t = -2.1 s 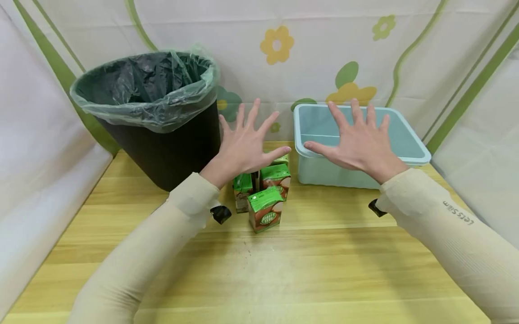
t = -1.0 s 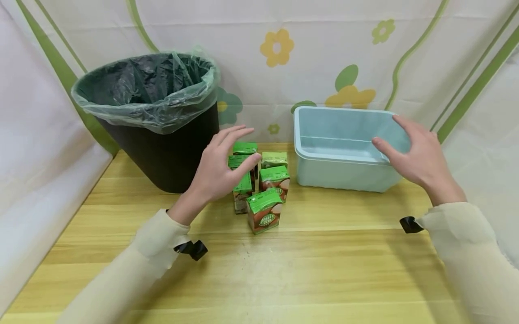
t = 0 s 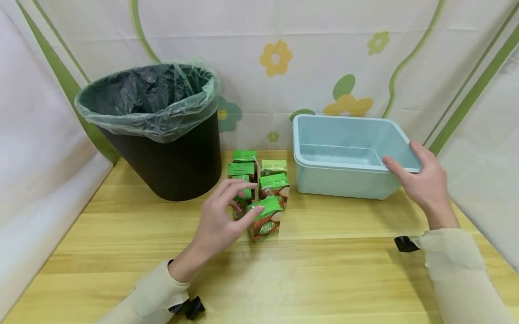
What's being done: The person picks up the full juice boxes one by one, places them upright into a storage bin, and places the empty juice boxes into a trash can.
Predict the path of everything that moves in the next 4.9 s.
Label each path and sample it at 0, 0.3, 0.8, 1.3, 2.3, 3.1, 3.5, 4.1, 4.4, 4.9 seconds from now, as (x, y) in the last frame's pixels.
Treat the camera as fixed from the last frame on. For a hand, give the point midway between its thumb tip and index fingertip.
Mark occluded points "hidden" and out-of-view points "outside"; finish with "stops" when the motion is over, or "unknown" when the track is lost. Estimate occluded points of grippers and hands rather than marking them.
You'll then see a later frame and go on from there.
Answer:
green and brown juice box: (266, 220) (266, 220) (266, 218) (265, 218) (269, 212) (280, 184) (298, 164) (313, 140) (314, 129) (318, 124)
left hand: (259, 198) (265, 206) (265, 212) (266, 213) (271, 206) (282, 171) (298, 147) (313, 119) (314, 106) (316, 103)

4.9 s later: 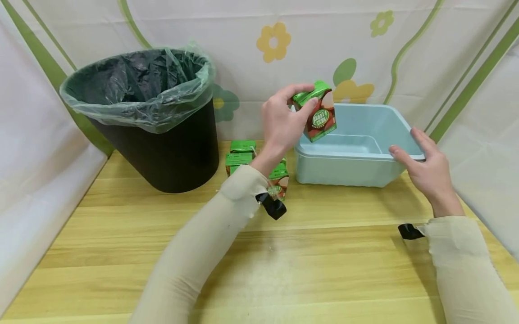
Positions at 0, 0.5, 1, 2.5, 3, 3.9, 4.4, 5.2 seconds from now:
green and brown juice box: (319, 112) (333, 113) (329, 126) (327, 148) stops
left hand: (317, 90) (330, 92) (330, 107) (326, 138) (328, 117) (297, 121) (281, 145) (275, 166)

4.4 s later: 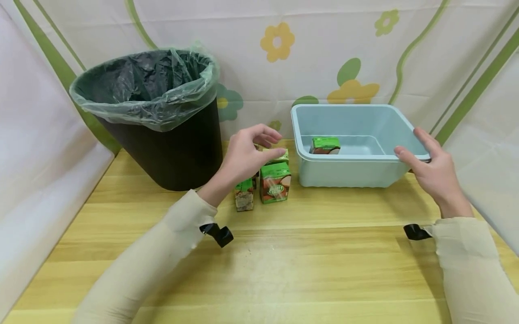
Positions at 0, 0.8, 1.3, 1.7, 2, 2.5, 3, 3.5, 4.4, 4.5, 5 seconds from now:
green and brown juice box: (275, 183) (275, 183) (275, 182) (276, 183) (277, 183) (281, 179) (284, 161) (287, 145) (304, 134) (307, 134) (311, 130)
left hand: (283, 144) (277, 165) (278, 173) (279, 175) (280, 173) (283, 167) (283, 145) (284, 125) (306, 115) (308, 114) (314, 110)

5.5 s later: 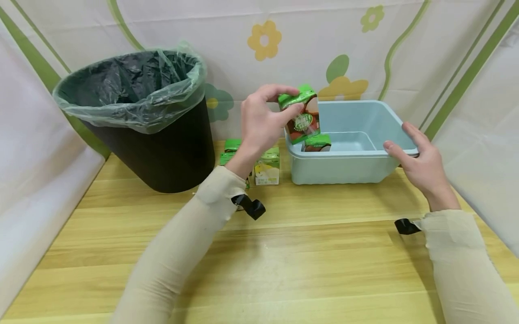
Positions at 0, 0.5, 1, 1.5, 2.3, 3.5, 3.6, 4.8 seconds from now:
green and brown juice box: (302, 115) (315, 108) (321, 104) (320, 111) (323, 122) (317, 130) stops
left hand: (301, 96) (312, 89) (322, 87) (322, 96) (325, 116) (325, 104) (324, 101) (284, 122)

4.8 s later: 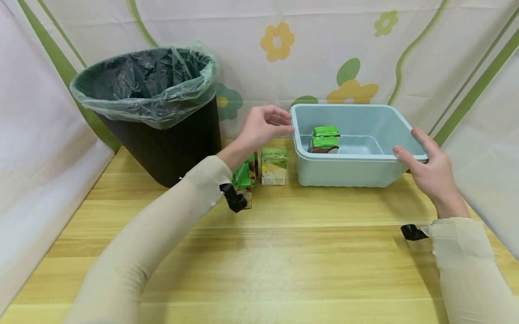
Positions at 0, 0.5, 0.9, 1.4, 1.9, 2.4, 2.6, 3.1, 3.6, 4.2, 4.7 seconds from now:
yellow and light green juice box: (274, 167) (274, 167) (274, 167) (276, 166) (275, 163) (272, 144) (272, 136) (279, 113) (304, 103) (336, 109) (350, 117)
left hand: (293, 123) (284, 144) (281, 151) (279, 156) (279, 153) (276, 130) (274, 121) (275, 97) (300, 88) (334, 94) (352, 104)

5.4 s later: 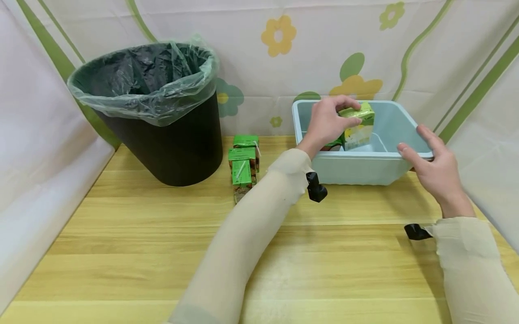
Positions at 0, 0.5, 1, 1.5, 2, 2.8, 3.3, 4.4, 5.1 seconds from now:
yellow and light green juice box: (358, 125) (357, 136) (355, 143) stops
left hand: (364, 113) (362, 128) (351, 127) (357, 125) (349, 112) (288, 78) (223, 74) (107, 88) (120, 90)

